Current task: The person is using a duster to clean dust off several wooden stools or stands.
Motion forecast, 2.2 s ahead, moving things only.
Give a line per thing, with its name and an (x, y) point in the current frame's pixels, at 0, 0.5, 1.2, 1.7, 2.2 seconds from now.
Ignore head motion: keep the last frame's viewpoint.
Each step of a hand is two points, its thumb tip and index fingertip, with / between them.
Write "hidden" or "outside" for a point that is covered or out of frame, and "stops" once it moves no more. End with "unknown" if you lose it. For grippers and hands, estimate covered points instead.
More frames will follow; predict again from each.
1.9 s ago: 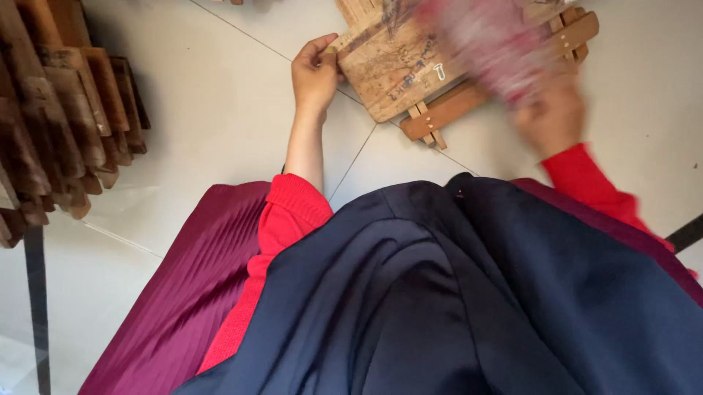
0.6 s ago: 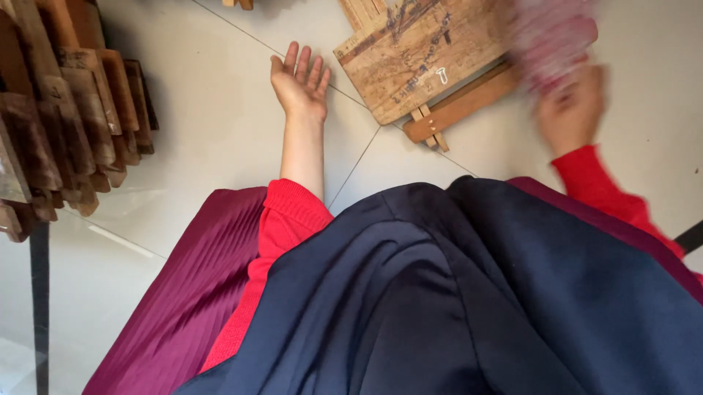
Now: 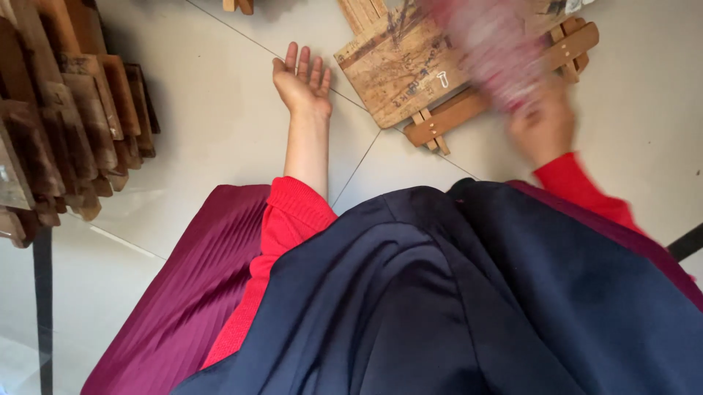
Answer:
pink and white fluffy duster: (489, 46) (360, 94) (422, 68) (379, 76) (539, 54)
left hand: (276, 61)/(294, 42) (244, 56)/(256, 36) (245, 24)/outside (292, 33)/(291, 26) (336, 59)/(355, 50)
right hand: (528, 106)/(540, 74) (459, 164)/(448, 136) (484, 132)/(486, 117) (475, 144)/(473, 128) (538, 102)/(556, 82)

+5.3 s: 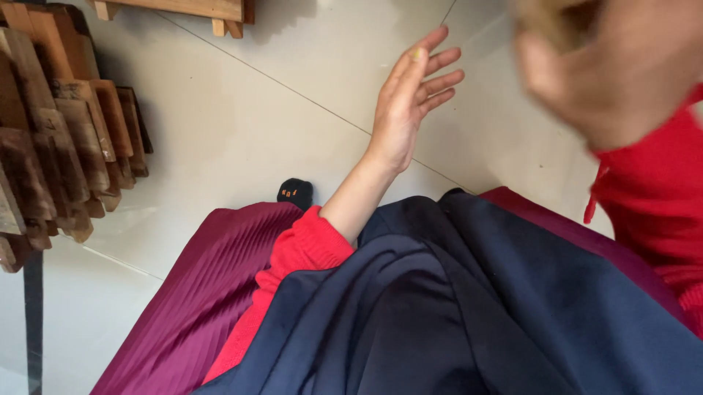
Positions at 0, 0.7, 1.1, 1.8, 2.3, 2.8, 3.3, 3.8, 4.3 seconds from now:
pink and white fluffy duster: hidden (665, 94) (631, 89) (533, 14) (494, 9) (355, 7) (338, 44) (422, 13) (531, 28)
scribbled wooden folding stand: hidden (449, 52) (414, 11) outside outside outside outside outside outside
left hand: (417, 56)/(440, 32) (372, 56)/(374, 55) (335, 27)/(343, 30) (309, 7)/outside (306, 13)/outside (305, 27)/(306, 7) outside/(300, 6) (306, 15)/(309, 2) (307, 12)/(307, 1)

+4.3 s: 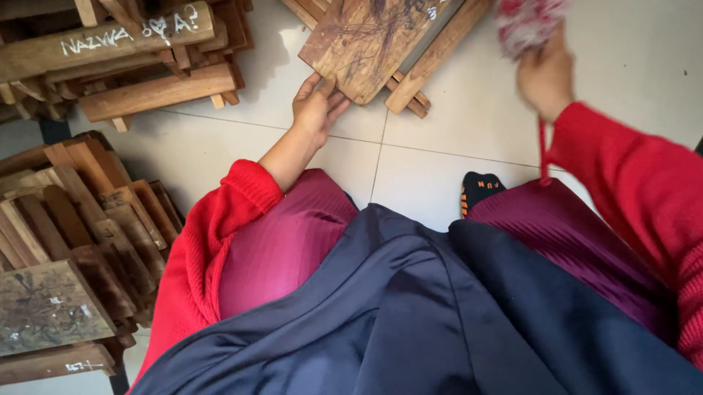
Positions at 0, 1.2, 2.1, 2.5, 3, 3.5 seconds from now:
pink and white fluffy duster: (529, 22) (541, 21) (364, 67) (448, 23) (517, 40) (538, 37)
scribbled wooden folding stand: (379, 38) (376, 37) (387, 13) (371, 41) (393, 54) (397, 53)
left hand: (331, 79)/(327, 70) (331, 75)/(327, 67) (332, 88)/(326, 76) (334, 82)/(317, 62) (342, 107)/(331, 88) (343, 107)/(336, 88)
right hand: (531, 59)/(545, 23) (547, 64)/(560, 25) (492, 101)/(482, 73) (497, 71)/(502, 35) (540, 106)/(546, 75) (541, 81)/(541, 59)

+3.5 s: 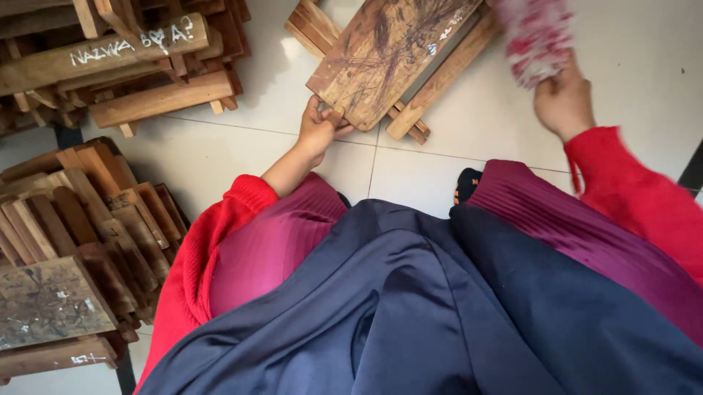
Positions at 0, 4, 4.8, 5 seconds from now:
pink and white fluffy duster: (535, 37) hidden (636, 15) (638, 2)
scribbled wooden folding stand: (393, 55) hidden (425, 49) (421, 49)
left hand: (340, 110)/(333, 91) (381, 87)/(398, 80) (375, 101)/(384, 102) (369, 103)/(371, 101)

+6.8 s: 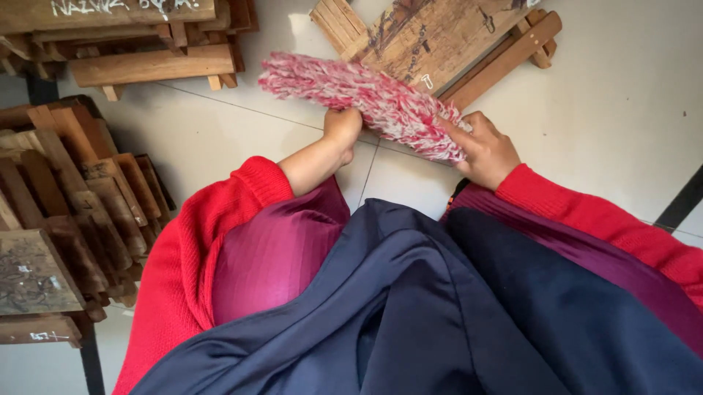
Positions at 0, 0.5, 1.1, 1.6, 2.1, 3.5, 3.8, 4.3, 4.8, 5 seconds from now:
pink and white fluffy duster: (368, 101) (471, 54) (485, 47) (567, 35) (507, 43) (543, 28) (369, 100) (411, 50) (629, 33) (664, 70)
scribbled wooden folding stand: (437, 44) (422, 57) (422, 57) (422, 57) (422, 57) (422, 57) (432, 38) (450, 32) (423, 53) (426, 55)
left hand: (356, 102)/(359, 99) (343, 103)/(351, 95) (338, 106)/(352, 97) (312, 91)/(342, 93) (309, 88)/(340, 91) (352, 114)/(351, 102) (348, 118)/(351, 108) (350, 113)/(350, 102) stops
right hand: (463, 150)/(450, 116) (497, 110)/(498, 89) (504, 102)/(505, 81) (553, 69)/(564, 47) (518, 98)/(527, 67) (534, 67)/(544, 41) (462, 142)/(442, 103) (480, 113)/(480, 79) (617, 75)/(642, 37) (640, 118)/(680, 96)

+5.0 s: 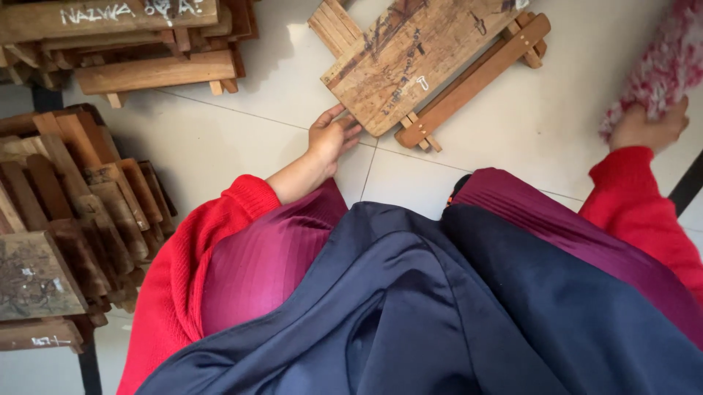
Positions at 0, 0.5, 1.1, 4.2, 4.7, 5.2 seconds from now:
pink and white fluffy duster: (665, 66) (679, 141) outside hidden hidden hidden
scribbled wooden folding stand: (420, 60) (423, 63) (451, 50) hidden hidden hidden
left hand: (347, 120)/(346, 107) (359, 119)/(347, 102) (362, 118)/(346, 97) (262, 11)/outside (271, 25)/(267, 9) (275, 16)/outside
right hand: (642, 114)/(682, 91) (637, 139)/(684, 138) (527, 53)/(552, 33) outside outside unknown

